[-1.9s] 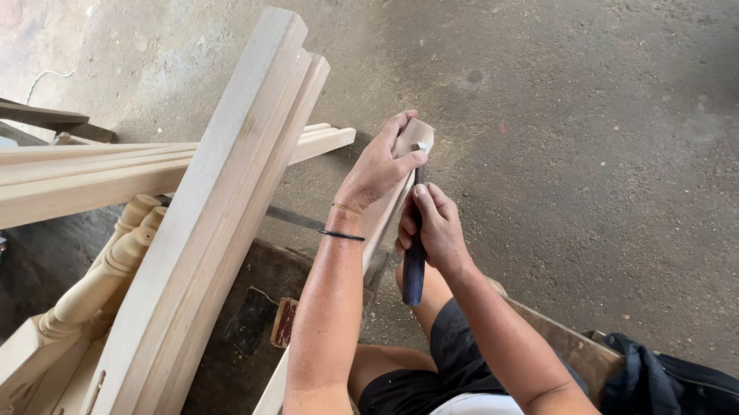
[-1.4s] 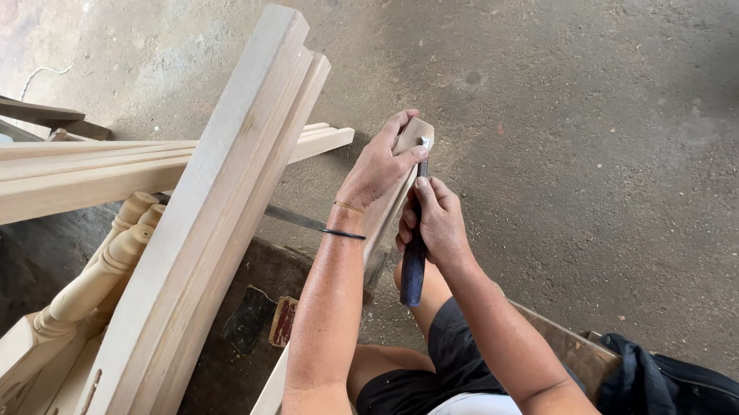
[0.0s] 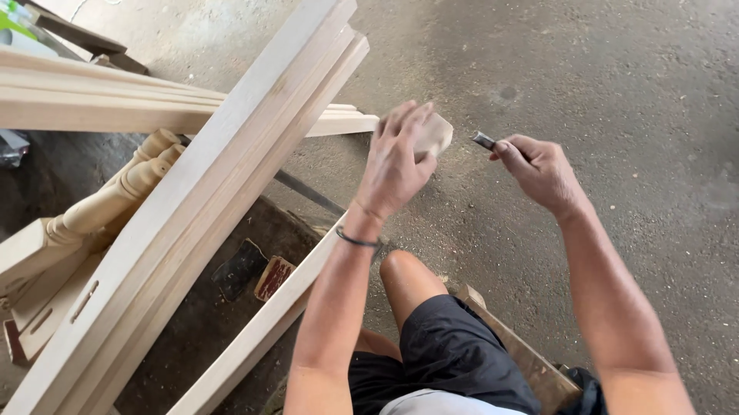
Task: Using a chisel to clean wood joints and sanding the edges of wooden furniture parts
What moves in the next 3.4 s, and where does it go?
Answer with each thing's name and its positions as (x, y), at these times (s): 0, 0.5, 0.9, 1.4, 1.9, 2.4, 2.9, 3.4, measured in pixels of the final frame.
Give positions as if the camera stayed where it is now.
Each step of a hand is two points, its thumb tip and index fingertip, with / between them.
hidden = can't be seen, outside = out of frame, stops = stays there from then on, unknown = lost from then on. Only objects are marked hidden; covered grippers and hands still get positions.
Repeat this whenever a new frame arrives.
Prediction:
chisel with dark blue handle: (508, 153) (517, 121) (525, 111) (524, 111) (522, 111) (512, 114) (518, 98) (515, 101)
left hand: (428, 149)/(432, 104) (475, 135)/(478, 134) (472, 132)/(475, 132) (470, 139)/(474, 134) (470, 139)/(472, 139) (457, 144)/(462, 144) (463, 131)/(468, 126) (460, 134)/(463, 129)
right hand: (497, 148)/(493, 159) (479, 126)/(491, 129) (481, 124)/(493, 124) (483, 130)/(494, 129) (477, 128)/(489, 124) (464, 135)/(479, 131) (474, 120)/(488, 121) (472, 125)/(485, 122)

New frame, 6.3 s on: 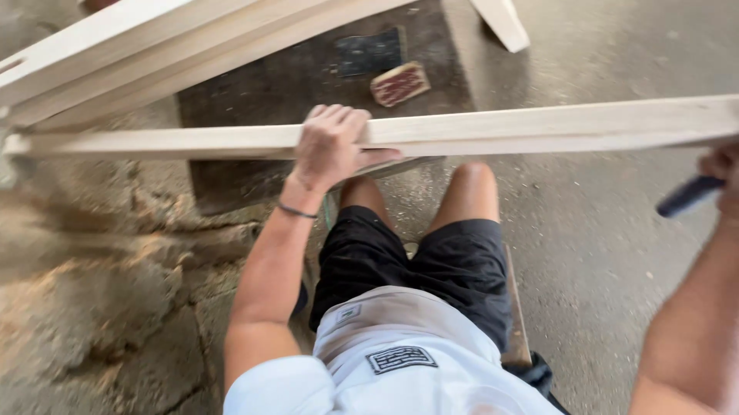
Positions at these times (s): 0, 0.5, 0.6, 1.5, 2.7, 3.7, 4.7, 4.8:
chisel with dark blue handle: (707, 184) (662, 208) (631, 223) (719, 209) (726, 197) (506, 195) (467, 189) (469, 189)
long curved pale wooden piece: (335, 138) (359, 141) stops
left hand: (404, 157)/(365, 132) (558, 231)/(558, 182) (607, 234)/(607, 199) (639, 163)/(647, 166) (630, 152)/(639, 157) (526, 196)/(524, 161) (458, 206)/(468, 177) (461, 207)/(471, 178)
right hand: (723, 137)/(738, 159) (667, 203)/(667, 210) (630, 221)/(632, 226) (703, 218)/(731, 217) (713, 205)/outside (501, 197)/(499, 190) (531, 155)/(512, 169) (536, 156)/(518, 170)

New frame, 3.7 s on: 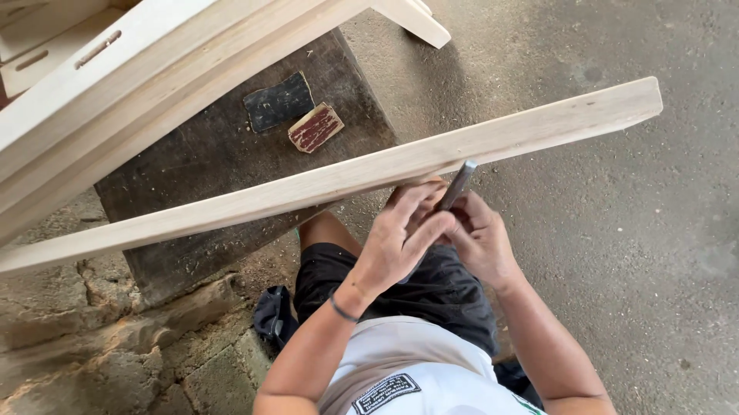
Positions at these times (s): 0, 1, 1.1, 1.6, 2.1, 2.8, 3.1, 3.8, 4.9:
chisel with dark blue handle: (439, 214) (400, 219) (403, 218) (402, 216) (402, 216) (411, 213) (417, 210) (420, 208) (452, 220)
left hand: (450, 217)/(445, 181) (397, 235)/(398, 207) (400, 235)/(402, 208) (401, 233)/(402, 205) (399, 234)/(401, 205) (407, 232)/(409, 204) (412, 231)/(416, 201) (416, 229)/(420, 199) (450, 238)/(456, 208)
right hand: (438, 214)/(435, 207) (449, 174)/(438, 189) (455, 174)/(443, 189) (458, 173)/(446, 188) (457, 170)/(446, 187) (467, 169)/(455, 186) (474, 168)/(462, 185) (479, 166)/(467, 183) (569, 177)/(521, 189)

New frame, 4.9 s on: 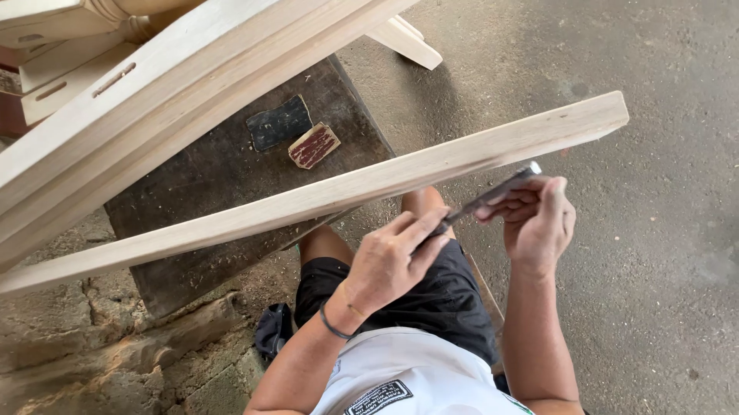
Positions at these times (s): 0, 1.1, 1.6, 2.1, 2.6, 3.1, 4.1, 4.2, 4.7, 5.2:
chisel with dark blue handle: (448, 221) (396, 220) (396, 217) (406, 214) (411, 212) (419, 208) (440, 201) (457, 199) (385, 167) (406, 216)
left hand: (447, 238)/(451, 210) (394, 236)/(395, 211) (393, 236)/(396, 209) (402, 234)/(405, 208) (407, 231)/(410, 204) (414, 229)/(418, 199) (434, 220)/(440, 192) (450, 218)/(455, 190) (385, 183)/(379, 157) (410, 236)/(410, 211)
right hand: (556, 179)/(512, 192) (449, 177)/(440, 193) (448, 175)/(440, 193) (465, 173)/(458, 190) (467, 169)/(461, 189) (475, 166)/(467, 184) (500, 159)/(492, 177) (531, 155)/(515, 171) (540, 164)/(570, 120) (637, 156)/(616, 191)

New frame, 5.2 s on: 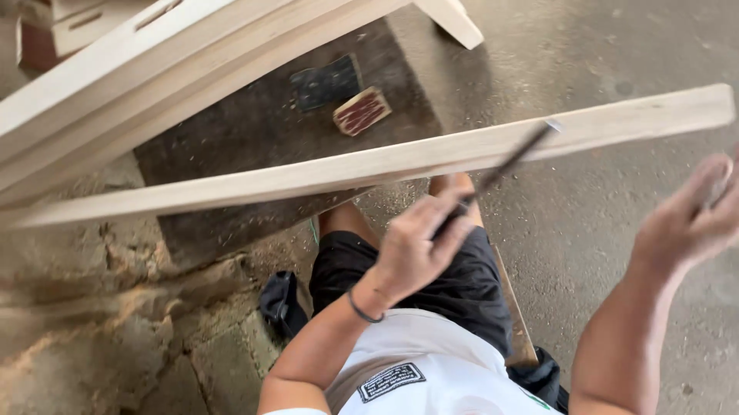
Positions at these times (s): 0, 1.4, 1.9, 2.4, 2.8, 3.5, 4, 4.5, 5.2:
chisel with dark blue handle: (471, 198) (479, 226) (472, 218) (337, 38) (302, 95) (267, 111) stops
long curved pale wooden piece: (329, 173) (329, 173) (329, 173) (329, 173) (295, 161) (310, 165) (309, 164) (306, 164) (292, 172)
folded red sandpaper: (361, 111) (361, 111) (361, 111) (361, 111) (362, 107) (363, 99) (401, 110) (377, 144) (514, 141)
left hand: (467, 221)/(471, 194) (279, 218)/(224, 195) (124, 215)/(68, 210) (11, 213)/(8, 209) (181, 204)/(170, 175) (243, 190)/(222, 161) (257, 189)/(234, 164) (269, 192)/(232, 173) (286, 192)/(233, 186)
right hand: (725, 163)/(691, 199) (485, 215)/(478, 218) (478, 193)/(464, 201) (351, 67)/(379, 93) (273, 108)/(279, 101) (350, 105)/(378, 95) (406, 138)/(404, 126) (400, 182)/(344, 154) (519, 165)/(499, 140)

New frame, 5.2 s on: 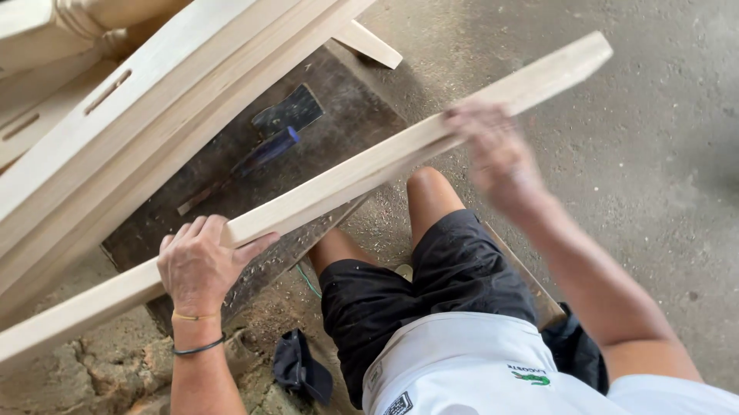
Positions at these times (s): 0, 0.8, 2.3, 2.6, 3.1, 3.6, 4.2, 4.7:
long curved pale wooden piece: (271, 221) (254, 220) (244, 225) (242, 223) (247, 223) (245, 226) (241, 223) (233, 227)
folded red sandpaper: (468, 119) (542, 54) (555, 52) (583, 21) (548, 68) (578, 41) (556, 62) (517, 82)
left hand: (277, 235)/(222, 247) (451, 135)/(427, 109) stops
right hand: (480, 136)/(456, 119) (527, 77)/(531, 44) (547, 76)/(558, 44) (560, 57)/(566, 21) (537, 91)/(557, 57) (562, 73)/(579, 41) (537, 91)/(560, 57) (512, 106)/(535, 76)

